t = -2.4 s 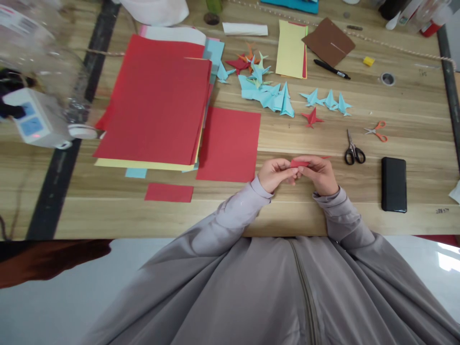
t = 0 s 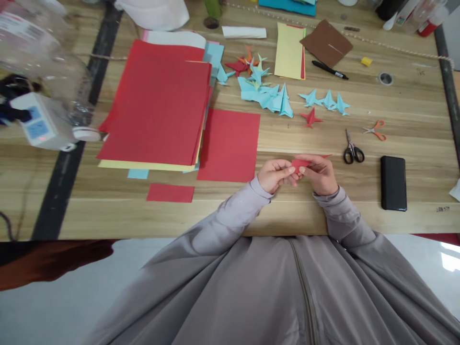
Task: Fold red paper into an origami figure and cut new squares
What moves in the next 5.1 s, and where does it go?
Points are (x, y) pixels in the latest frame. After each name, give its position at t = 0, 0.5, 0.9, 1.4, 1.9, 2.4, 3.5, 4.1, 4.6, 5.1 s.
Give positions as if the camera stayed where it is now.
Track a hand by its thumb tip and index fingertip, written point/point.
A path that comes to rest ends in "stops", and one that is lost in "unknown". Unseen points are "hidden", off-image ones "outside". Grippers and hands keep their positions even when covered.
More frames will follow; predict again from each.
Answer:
red origami paper plane: (299, 166) (297, 173) (293, 158) (299, 164) (296, 167) (296, 161) stops
left hand: (298, 169)/(296, 173) (300, 173)/(305, 164) (293, 163)/(290, 164) (276, 147)/(290, 149) (290, 159)/(298, 157) (291, 158)/(292, 156) (294, 161)/(291, 160) (298, 164)/(293, 163) stops
right hand: (298, 169)/(295, 158) (304, 176)/(300, 174) (309, 168)/(290, 156) (310, 159)/(306, 155) (301, 163)/(296, 160) (296, 169)/(295, 165) (296, 167)/(295, 165) (295, 170)/(295, 167) (295, 165)/(295, 166) (295, 164)/(295, 165)

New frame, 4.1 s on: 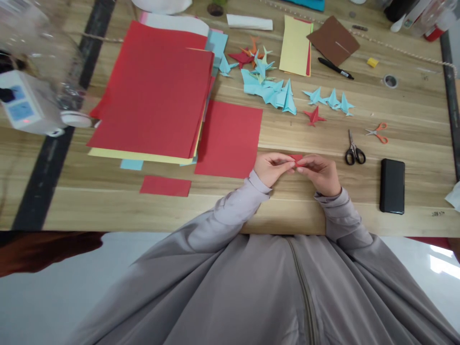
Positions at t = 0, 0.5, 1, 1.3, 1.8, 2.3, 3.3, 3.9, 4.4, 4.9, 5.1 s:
right hand: (297, 169)/(297, 165) (296, 163)/(297, 165) (297, 162)/(297, 164) (297, 162)/(298, 164) (297, 163)/(299, 165) (300, 161)/(299, 162) (296, 166)/(296, 160) (301, 162)/(299, 159) (297, 165)/(295, 158) (297, 163)/(297, 152) (296, 165)/(297, 147)

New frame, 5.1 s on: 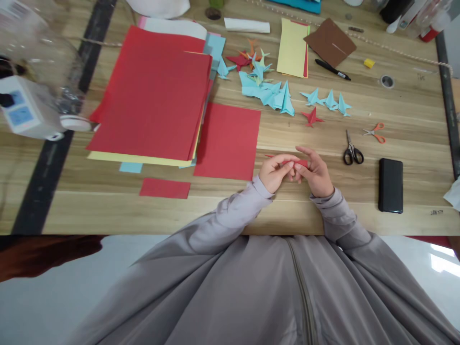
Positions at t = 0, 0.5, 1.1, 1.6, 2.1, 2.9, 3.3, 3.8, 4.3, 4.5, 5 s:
red origami paper plane: (298, 163) (296, 163) (297, 160) (295, 160) (295, 161) (297, 161) (300, 160) (301, 161) (300, 173) (302, 164) (297, 155)
left hand: (299, 163)/(300, 162) (296, 161)/(297, 159) (289, 154)/(294, 149) (287, 152)/(292, 151) (287, 153)/(292, 152) (290, 154)/(294, 154) (286, 153)/(293, 152) (299, 165)/(295, 161) (304, 174)/(302, 171) (301, 170)/(299, 167) (297, 163)/(293, 160)
right hand: (294, 166)/(295, 148) (300, 161)/(295, 146) (299, 163)/(296, 149) (301, 164)/(295, 151) (298, 167)/(294, 154) (298, 166)/(295, 155) (303, 163)/(301, 153) (315, 153)/(309, 152) (312, 156)/(306, 155) (311, 157)/(312, 150) (297, 165)/(303, 166)

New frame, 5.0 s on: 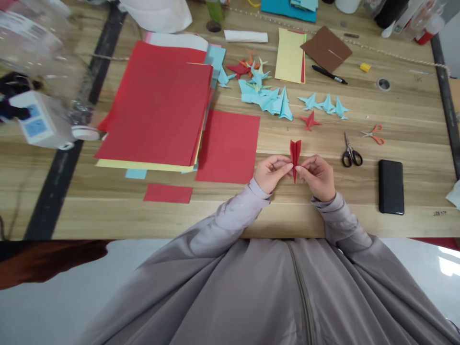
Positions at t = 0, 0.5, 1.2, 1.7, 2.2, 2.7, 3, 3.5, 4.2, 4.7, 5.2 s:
red origami paper plane: (295, 158) (287, 164) (282, 173) (284, 173) (280, 170) (281, 165) (287, 162) (285, 161) (286, 161) (285, 160) (302, 170)
left hand: (295, 166)/(292, 163) (295, 171)/(292, 165) (298, 176)/(295, 176) (301, 180)/(297, 171) (297, 171)/(291, 174) (288, 160)/(290, 169) (288, 160)/(289, 157) (292, 165)/(290, 157) (296, 170)/(290, 168) (295, 170)/(288, 159) (296, 176)/(296, 162)
right hand: (295, 168)/(302, 169) (291, 172)/(293, 172) (293, 175)/(290, 177) (295, 174)/(291, 175) (288, 179)/(291, 179) (289, 179)/(298, 185) (292, 173)/(298, 179) (294, 171)/(296, 182) (299, 167)/(299, 171) (295, 171)/(292, 170) (299, 173)/(297, 172)

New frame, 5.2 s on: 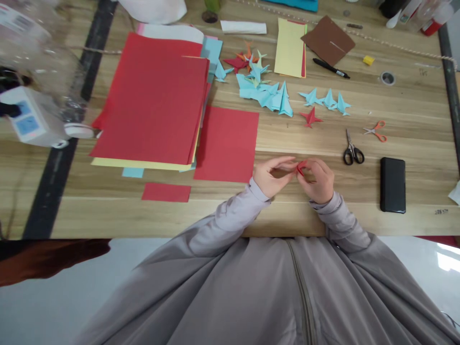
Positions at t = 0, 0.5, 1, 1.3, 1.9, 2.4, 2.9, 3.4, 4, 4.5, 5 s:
red origami paper plane: (302, 169) (331, 158) (308, 174) (303, 174) (295, 185) (296, 186) (310, 170) (319, 163) (315, 171) (297, 170) (299, 123)
left hand: (296, 174)/(297, 160) (285, 165)/(288, 157) (299, 170)/(294, 169) (293, 165)/(288, 171) (295, 174)/(297, 172) (297, 178)/(297, 173) (283, 156)/(286, 161) (301, 183)/(297, 173) (297, 172)/(294, 167) (280, 152)/(279, 156) (273, 148)/(276, 146)
right hand: (299, 172)/(297, 170) (327, 159)/(326, 165) (308, 181)/(305, 179) (306, 184)/(299, 181) (306, 193)/(298, 191) (304, 193)/(296, 191) (312, 183)/(308, 179) (312, 170)/(318, 170) (302, 175)/(309, 172) (299, 180)/(302, 176) (299, 136)/(296, 140)

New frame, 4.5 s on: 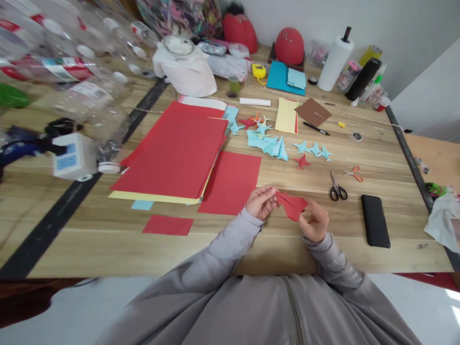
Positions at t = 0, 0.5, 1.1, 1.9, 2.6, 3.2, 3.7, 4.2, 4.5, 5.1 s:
red origami paper plane: (292, 205) (293, 167) (289, 153) stops
red square paper sheet: (231, 183) (231, 183) (231, 183) (233, 183) (290, 209) (284, 191) stops
left hand: (278, 190)/(276, 193) (272, 186)/(274, 185) (267, 187)/(271, 188) (247, 205)/(242, 201) (276, 231)/(281, 226) (266, 202)/(262, 193) (287, 215)/(290, 203) (288, 219)/(289, 202) (289, 218)/(289, 203) (290, 217)/(288, 206)
right hand: (294, 214)/(296, 211) (293, 177)/(290, 180) (288, 161)/(286, 166) (288, 204)/(289, 210) (306, 218)/(294, 218) (306, 200)/(308, 206) (306, 203)/(308, 206) (306, 202)/(310, 206) (307, 202)/(310, 206) (307, 201)/(310, 201)

